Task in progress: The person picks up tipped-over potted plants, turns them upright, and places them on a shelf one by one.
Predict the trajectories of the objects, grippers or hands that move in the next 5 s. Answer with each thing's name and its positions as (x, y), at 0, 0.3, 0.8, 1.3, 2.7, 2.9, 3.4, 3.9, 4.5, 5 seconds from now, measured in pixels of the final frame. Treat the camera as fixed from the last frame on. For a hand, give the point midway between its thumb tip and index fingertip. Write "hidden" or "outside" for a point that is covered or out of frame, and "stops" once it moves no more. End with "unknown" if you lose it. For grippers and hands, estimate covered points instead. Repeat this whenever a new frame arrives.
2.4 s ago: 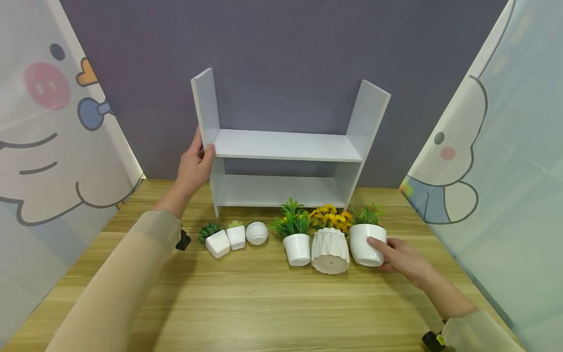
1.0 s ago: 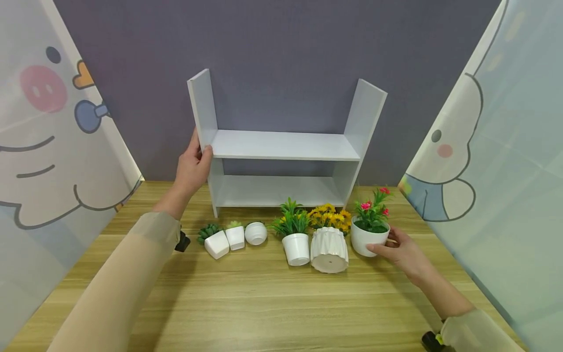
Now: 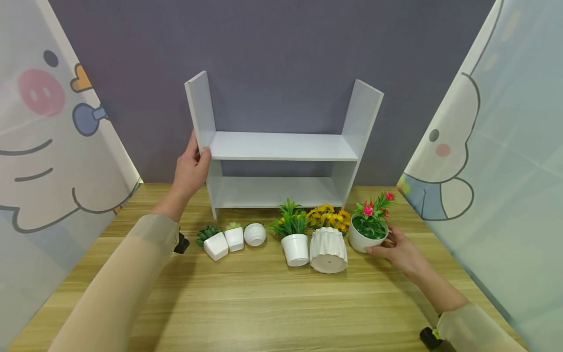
white pot with red flowers: (368, 231) (368, 231) (368, 231) (368, 231) (373, 217) (372, 212) (356, 196) (328, 175) (293, 148) (270, 139)
right hand: (377, 237) (378, 238) (376, 236) (375, 235) (379, 221) (377, 217) (358, 200) (331, 178) (296, 149) (272, 139)

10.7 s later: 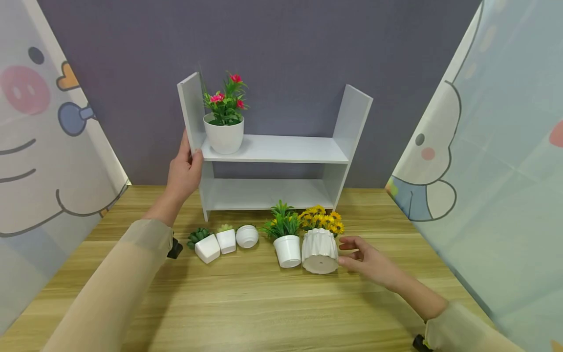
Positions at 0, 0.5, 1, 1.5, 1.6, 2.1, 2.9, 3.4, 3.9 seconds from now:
ribbed white pot with yellow flowers: (319, 243) (319, 243) (320, 244) (322, 241) (323, 240) (326, 236) (328, 234) stops
right hand: (340, 254) (331, 249) (327, 250) (330, 252) (332, 251) (335, 250) (338, 248) (338, 245) (337, 241)

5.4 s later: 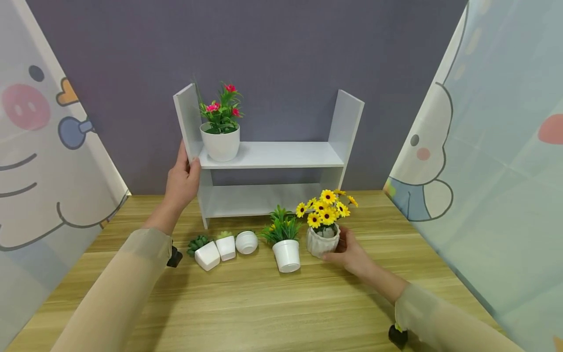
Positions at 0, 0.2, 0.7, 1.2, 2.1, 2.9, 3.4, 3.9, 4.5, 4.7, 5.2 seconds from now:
ribbed white pot with yellow flowers: (324, 232) (323, 232) (323, 232) (323, 231) (324, 211) (314, 182) (298, 159) (285, 144) (281, 140) (278, 138) (275, 135)
right hand: (331, 243) (329, 243) (326, 241) (325, 242) (328, 221) (316, 193) (300, 171) (286, 154) (280, 152) (279, 149) (276, 145)

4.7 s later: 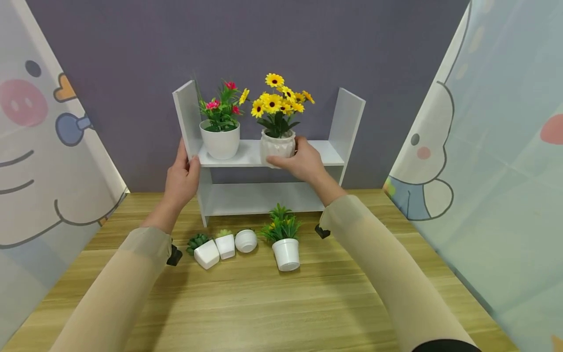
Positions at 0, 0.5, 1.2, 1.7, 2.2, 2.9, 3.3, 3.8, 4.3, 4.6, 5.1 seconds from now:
right hand: (279, 148) (276, 143) (276, 145) (276, 146) (276, 144) (280, 142) (299, 152) (321, 197) (323, 241) (314, 256) (295, 258)

